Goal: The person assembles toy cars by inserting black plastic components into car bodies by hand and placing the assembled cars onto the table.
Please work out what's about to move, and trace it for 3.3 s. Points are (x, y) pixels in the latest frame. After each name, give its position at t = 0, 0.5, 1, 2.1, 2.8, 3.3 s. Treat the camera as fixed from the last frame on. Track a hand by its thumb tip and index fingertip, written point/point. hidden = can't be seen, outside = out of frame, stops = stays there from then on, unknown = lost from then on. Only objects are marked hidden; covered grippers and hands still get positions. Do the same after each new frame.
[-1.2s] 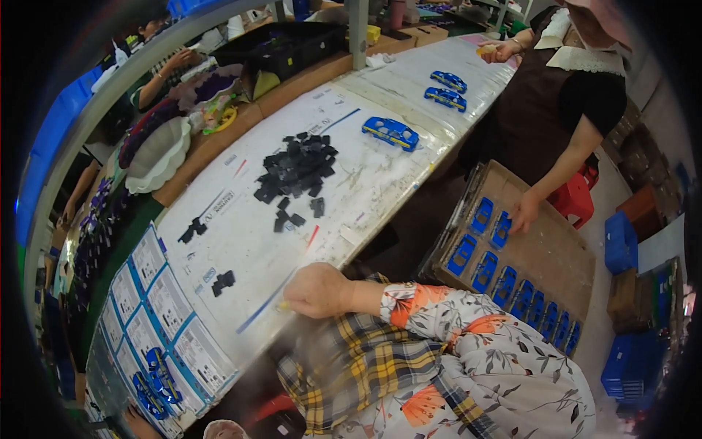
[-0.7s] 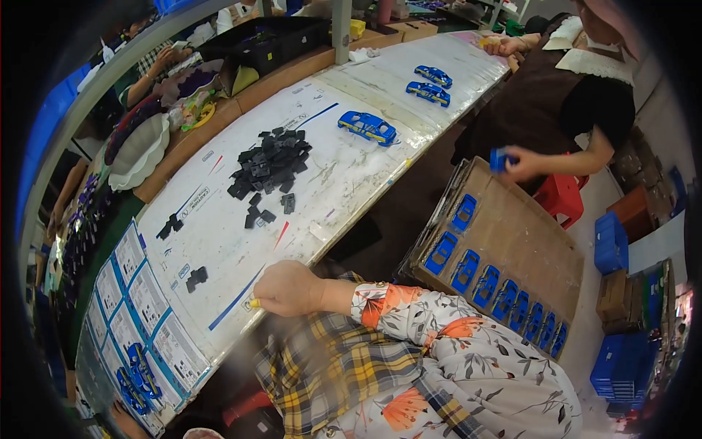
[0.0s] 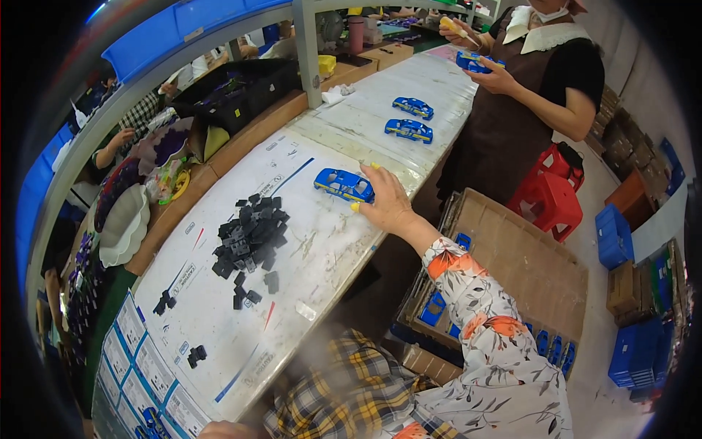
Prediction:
blue toy car body: (343, 185) (372, 155) (297, 280) (206, 428) (199, 428) outside
small black plastic piece: (201, 351) (201, 351) (201, 351) (201, 351) (218, 348) (219, 368)
left hand: outside (246, 419)/(245, 410) (263, 399)/(248, 373) outside/(207, 415) outside/(201, 415) outside/(193, 423)
right hand: (360, 201)/(365, 168) (383, 171)/(390, 147) (330, 269)/(307, 285) (224, 352)/(217, 348) (227, 344)/(221, 342) (231, 360)/(222, 360)

